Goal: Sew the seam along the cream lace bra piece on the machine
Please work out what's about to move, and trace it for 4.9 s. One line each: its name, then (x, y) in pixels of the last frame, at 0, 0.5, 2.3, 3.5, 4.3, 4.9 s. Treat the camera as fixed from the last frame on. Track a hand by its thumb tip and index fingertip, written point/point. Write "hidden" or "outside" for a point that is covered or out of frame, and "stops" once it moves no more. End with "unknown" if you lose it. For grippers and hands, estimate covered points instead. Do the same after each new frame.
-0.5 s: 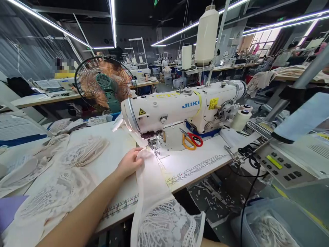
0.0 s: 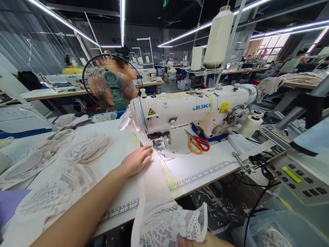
cream lace bra piece: (166, 220) (166, 209) (158, 195) (146, 182) (134, 189) (130, 190)
left hand: (149, 156)/(151, 151) (153, 160)/(153, 155) (150, 154)/(149, 156) (157, 160)/(157, 158) (155, 160)/(152, 150) (145, 162)/(151, 157)

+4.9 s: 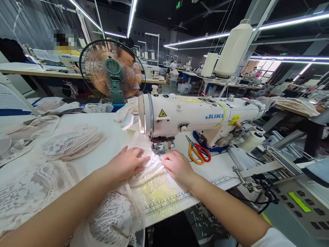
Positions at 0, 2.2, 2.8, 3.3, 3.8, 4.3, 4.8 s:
cream lace bra piece: (121, 199) (124, 185) (127, 178) (135, 185) (141, 182) (141, 182) (142, 179)
left hand: (141, 166)/(149, 161) (136, 171)/(139, 173) (135, 147)/(133, 152) (134, 169)/(149, 161) (139, 168)/(149, 157) (142, 164)/(148, 158) (142, 162)/(147, 157)
right hand: (165, 166)/(163, 168) (162, 170)/(160, 174) (135, 206)/(138, 190) (152, 181)/(157, 186) (159, 173)/(158, 176) (159, 171)/(159, 173) (159, 167)/(159, 170)

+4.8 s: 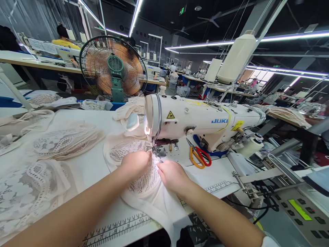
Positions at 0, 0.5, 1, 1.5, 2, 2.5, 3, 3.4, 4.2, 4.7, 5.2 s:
cream lace bra piece: (142, 182) (143, 175) (142, 165) (143, 160) (143, 156) (144, 153) (142, 150) (142, 149) (136, 140) stops
left hand: (143, 164)/(147, 159) (140, 196)/(138, 161) (137, 179)/(135, 148) (134, 164)/(133, 138) (134, 159)/(134, 137) (134, 152)/(134, 134) (161, 195)/(159, 190) (161, 211)/(165, 192) (148, 180)/(157, 176) (149, 179)/(156, 173) (150, 171)/(156, 168)
right hand: (160, 170)/(160, 173) (167, 184)/(162, 182) (162, 172)/(157, 167) (165, 174)/(156, 160) (166, 173)/(158, 166) (166, 172)/(159, 168) (176, 196)/(175, 198) (178, 200)/(175, 201) (170, 185)/(165, 183) (166, 177)/(160, 172) (164, 179)/(159, 173)

